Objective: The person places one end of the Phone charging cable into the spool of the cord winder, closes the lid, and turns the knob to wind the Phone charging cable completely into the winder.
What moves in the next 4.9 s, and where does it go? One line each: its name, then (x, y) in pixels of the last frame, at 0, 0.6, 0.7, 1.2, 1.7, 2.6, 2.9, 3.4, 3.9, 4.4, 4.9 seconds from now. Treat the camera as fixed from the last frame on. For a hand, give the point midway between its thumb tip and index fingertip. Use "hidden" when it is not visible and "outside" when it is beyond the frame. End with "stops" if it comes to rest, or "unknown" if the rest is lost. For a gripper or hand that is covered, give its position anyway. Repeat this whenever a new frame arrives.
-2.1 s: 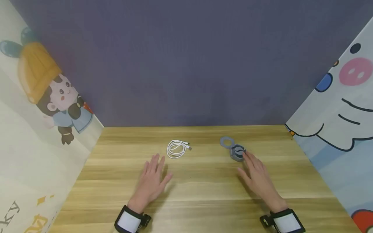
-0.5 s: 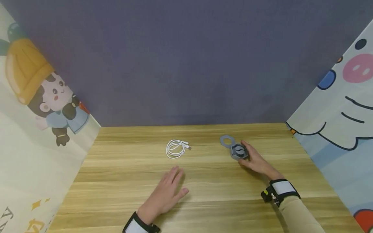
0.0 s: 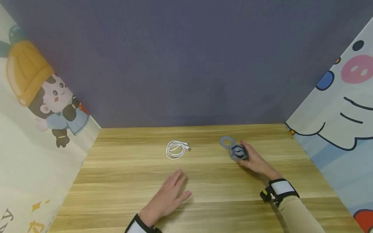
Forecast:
gray hexagonal cord winder: (238, 152) (235, 152) (235, 152) (228, 156) (219, 165) (210, 176) (208, 177) (206, 178) stops
right hand: (242, 151) (239, 151) (239, 151) (232, 156) (222, 164) (212, 177) (211, 178) (209, 179) stops

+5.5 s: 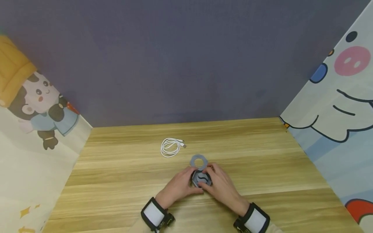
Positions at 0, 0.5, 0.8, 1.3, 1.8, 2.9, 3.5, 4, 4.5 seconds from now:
left hand: (204, 182) (204, 182) (203, 182) (204, 183) (200, 176) (176, 144) (174, 144) (170, 138) (163, 129)
right hand: (203, 180) (202, 180) (202, 181) (202, 180) (202, 179) (207, 177) (207, 176) (206, 173) (204, 171)

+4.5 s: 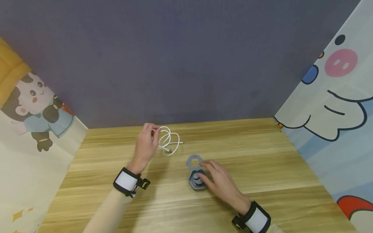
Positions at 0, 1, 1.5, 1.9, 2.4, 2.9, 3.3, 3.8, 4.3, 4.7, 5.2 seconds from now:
white phone charging cable: (168, 140) (171, 154) (178, 163) (179, 167) (175, 146) (176, 140) (177, 138) (177, 137) (176, 139) (175, 141) (176, 142)
left hand: (160, 130) (162, 140) (174, 149) (169, 147) (150, 138) (138, 133) (131, 132) (116, 134) (114, 137) (111, 140) (110, 142)
right hand: (201, 171) (190, 157) (183, 160) (187, 166) (206, 161) (227, 154) (240, 149) (257, 146) (262, 147) (268, 148) (274, 149)

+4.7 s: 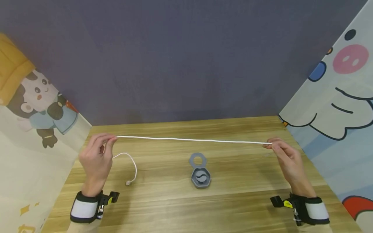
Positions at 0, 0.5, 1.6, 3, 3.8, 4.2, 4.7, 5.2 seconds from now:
white phone charging cable: (178, 139) (178, 141) (174, 153) (166, 164) (153, 180) (160, 176) stops
left hand: (114, 138) (113, 139) (123, 154) (144, 162) (189, 170) (198, 174) (195, 179) (194, 180)
right hand: (272, 147) (278, 148) (259, 153) (214, 166) (198, 178) (196, 180) (199, 177) (205, 173)

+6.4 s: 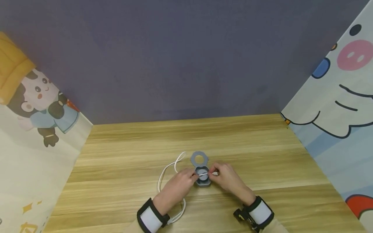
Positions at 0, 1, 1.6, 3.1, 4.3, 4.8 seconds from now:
right hand: (211, 176) (211, 176) (214, 174) (204, 181) stops

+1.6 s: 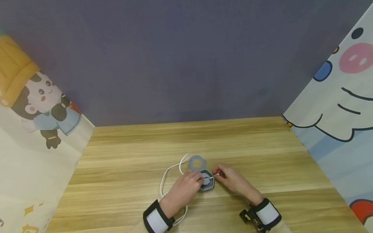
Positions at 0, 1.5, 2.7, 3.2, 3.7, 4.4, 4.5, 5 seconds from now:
right hand: (215, 177) (205, 184) stops

